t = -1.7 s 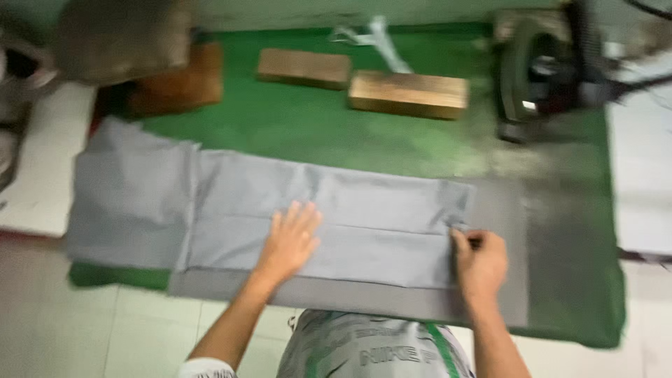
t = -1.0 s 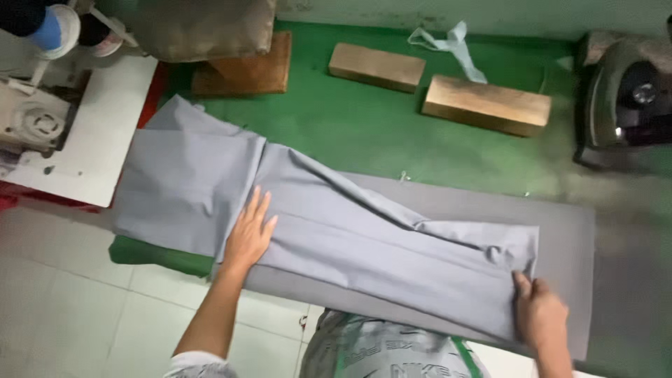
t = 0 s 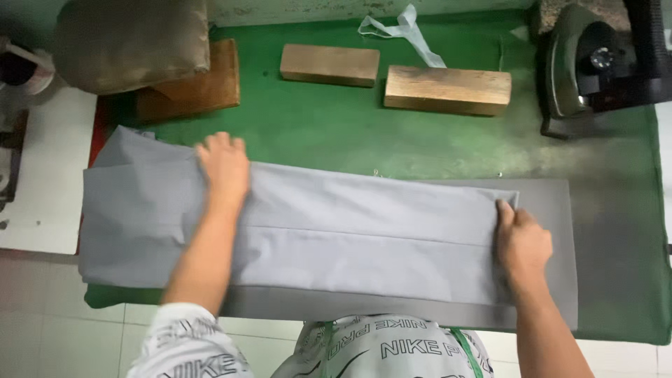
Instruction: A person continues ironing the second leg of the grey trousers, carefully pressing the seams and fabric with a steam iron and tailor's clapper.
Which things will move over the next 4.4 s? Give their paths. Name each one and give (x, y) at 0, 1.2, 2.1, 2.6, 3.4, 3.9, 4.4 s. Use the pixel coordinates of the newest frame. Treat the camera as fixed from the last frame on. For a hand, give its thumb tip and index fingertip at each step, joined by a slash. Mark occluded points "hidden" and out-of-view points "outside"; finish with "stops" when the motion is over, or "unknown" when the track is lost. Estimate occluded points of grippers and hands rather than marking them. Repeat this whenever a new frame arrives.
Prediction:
grey trousers: (294, 226) (287, 228) (330, 256) (347, 248) (346, 248) (324, 241) (307, 234)
left hand: (239, 154)/(238, 156) (309, 248)/(303, 221) (559, 270)/(539, 276) (502, 257)/(492, 260) (494, 255)/(487, 261) (339, 255)/(323, 232) (311, 268)/(298, 229)
right hand: (503, 207)/(511, 229) (319, 258)/(331, 227) (535, 221)/(525, 215) (526, 244)/(507, 233) (505, 233)/(498, 236) (511, 244)/(509, 248) (549, 219)/(552, 233)

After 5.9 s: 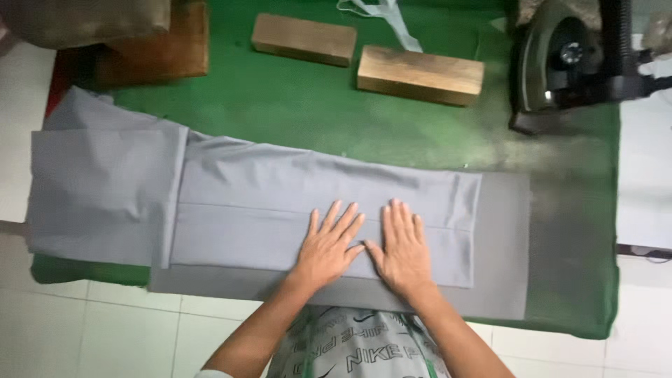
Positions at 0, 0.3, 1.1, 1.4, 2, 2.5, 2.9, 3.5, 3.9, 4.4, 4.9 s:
steam iron: (567, 63) (567, 63) (570, 67) (472, 244) (451, 248) (265, 211) (236, 222) (368, 246) (418, 250) (482, 269) (449, 244)
left hand: (362, 252)/(364, 222) (398, 260)/(403, 229) (440, 260)/(445, 244) (406, 248)/(399, 211) (347, 241)/(343, 204) (185, 207)/(181, 185) (339, 301)/(342, 287) (502, 266)/(459, 226) (555, 288)/(530, 244) (357, 304)/(357, 301) (353, 235)/(342, 201)
right hand: (365, 244)/(385, 214) (435, 236)/(467, 205) (590, 10)/(593, 48) (455, 234)/(479, 238) (430, 229)/(456, 241) (204, 234)/(235, 223) (187, 273)/(212, 236) (347, 293)/(348, 281) (408, 299)/(411, 283) (477, 315)/(475, 302) (422, 224)/(449, 227)

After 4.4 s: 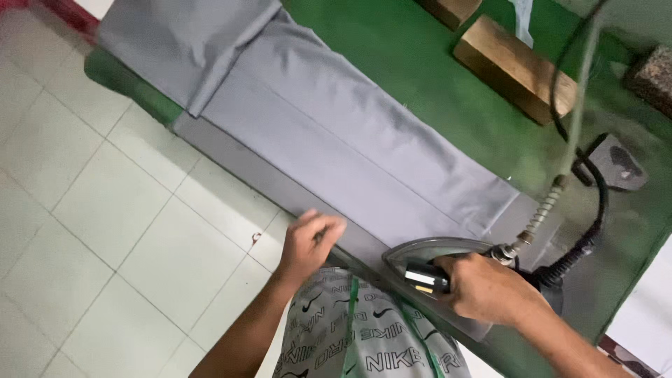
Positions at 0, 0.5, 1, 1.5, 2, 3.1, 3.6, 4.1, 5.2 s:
steam iron: (467, 275) (446, 236) (446, 212) (320, 110) (245, 101) (324, 175) (220, 103) (389, 220) (423, 249)
light wooden tailor's clapper: (514, 70) (514, 70) (514, 70) (514, 70) (514, 70) (514, 70) (514, 70) (514, 70) (239, 129)
left hand: (342, 231)/(342, 232) (369, 181)/(377, 146) (369, 175)/(374, 143) (270, 112)/(271, 86) (180, 128)/(180, 111) (251, 133)/(251, 97) (134, 70)/(145, 61) (429, 87)/(441, 69) (235, 159)/(259, 133)
right hand: (442, 301)/(447, 292) (438, 202)/(459, 223) (400, 203)/(434, 211) (270, 96)/(300, 107) (175, 94)/(214, 105) (261, 180)/(305, 187) (178, 93)/(201, 110) (356, 226)/(361, 226) (403, 272)/(410, 264)

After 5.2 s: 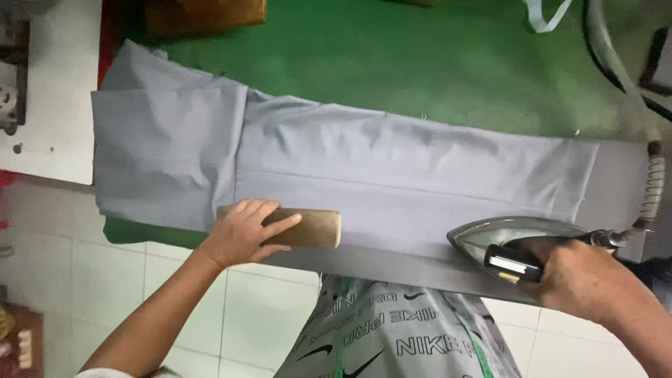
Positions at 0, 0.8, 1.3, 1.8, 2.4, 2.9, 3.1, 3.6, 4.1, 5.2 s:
steam iron: (530, 254) (403, 253) (446, 250) (632, 288) (650, 225) (463, 201) (532, 217) (606, 179) (626, 231) (593, 283)
light wooden tailor's clapper: (279, 227) (289, 198) (308, 218) (458, 248) (455, 248) (326, 167) (334, 172) (434, 192) (401, 186) (545, 182)
left hand: (290, 253)/(300, 221) (297, 223)/(287, 189) (317, 248)/(309, 198) (473, 285)/(492, 244) (476, 283)/(497, 245) (344, 197)/(326, 156) (347, 201)/(334, 157) (455, 227)/(467, 188) (418, 219)/(433, 178) (564, 219)/(592, 180)
right hand: (524, 290)/(522, 274) (343, 284)/(375, 267) (422, 271)/(426, 273) (628, 304)/(627, 304) (597, 227)/(626, 213) (404, 204)/(428, 202) (488, 200)/(512, 194) (588, 139)/(613, 155) (566, 233)/(583, 215) (547, 294)/(555, 277)

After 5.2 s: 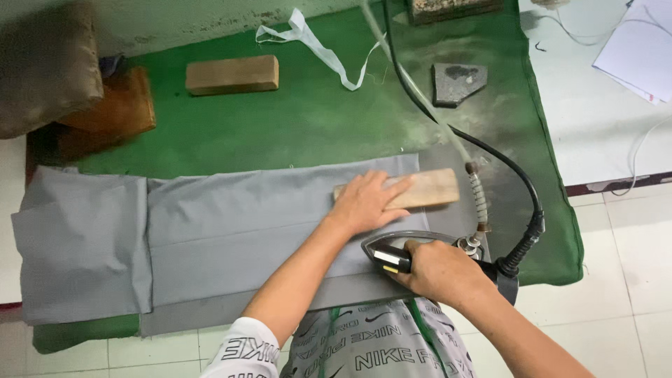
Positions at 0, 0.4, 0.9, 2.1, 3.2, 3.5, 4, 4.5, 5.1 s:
steam iron: (430, 262) (387, 232) (399, 190) (268, 276) (452, 258) (458, 261) (469, 234) (272, 246) (352, 224)
light wooden tailor's clapper: (397, 193) (285, 205) (282, 204) (182, 266) (338, 268) (344, 268) (362, 265) (206, 255) (204, 255)
left hand: (407, 219)/(414, 184) (300, 227)/(287, 194) (297, 224)/(282, 193) (198, 282)/(161, 259) (351, 296)/(356, 255) (355, 293)/(362, 259) (373, 294)/(377, 260) (220, 248)/(192, 233) (220, 246)/(191, 232)
right hand: (398, 282)/(409, 267) (339, 222)/(375, 219) (368, 180)/(392, 179) (239, 305)/(253, 303) (445, 276)/(448, 270) (449, 277)/(457, 272) (443, 227)/(473, 229) (220, 260)/(255, 245) (316, 208)/(351, 210)

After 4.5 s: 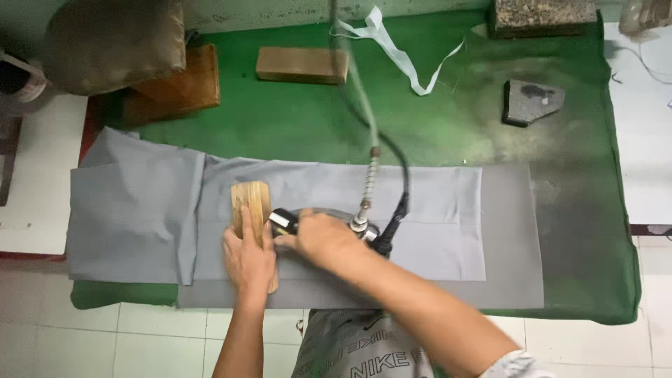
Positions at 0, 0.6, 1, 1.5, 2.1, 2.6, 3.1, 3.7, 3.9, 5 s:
steam iron: (326, 236) (410, 228) (451, 227) (452, 224) (450, 224) (412, 226) (324, 226) (467, 214) (465, 210) (498, 300)
light wooden tailor's clapper: (254, 235) (253, 234) (254, 234) (255, 235) (358, 222) (239, 242) (240, 242) (239, 242) (277, 240) (418, 201)
left hand: (268, 230)/(243, 212) (269, 229)/(243, 210) (270, 228)/(243, 208) (271, 230)/(244, 207) (376, 239)/(374, 212) (256, 241)/(237, 215) (255, 234)/(239, 214) (260, 241)/(236, 215) (295, 242)/(283, 210) (432, 224)/(456, 209)
right hand: (276, 241)/(307, 232) (378, 206)/(409, 214) (427, 193)/(455, 205) (429, 194)/(453, 205) (427, 193)/(453, 204) (354, 241)/(380, 220) (278, 244)/(300, 231) (439, 184)/(466, 192) (441, 182)/(466, 189) (474, 277)/(496, 291)

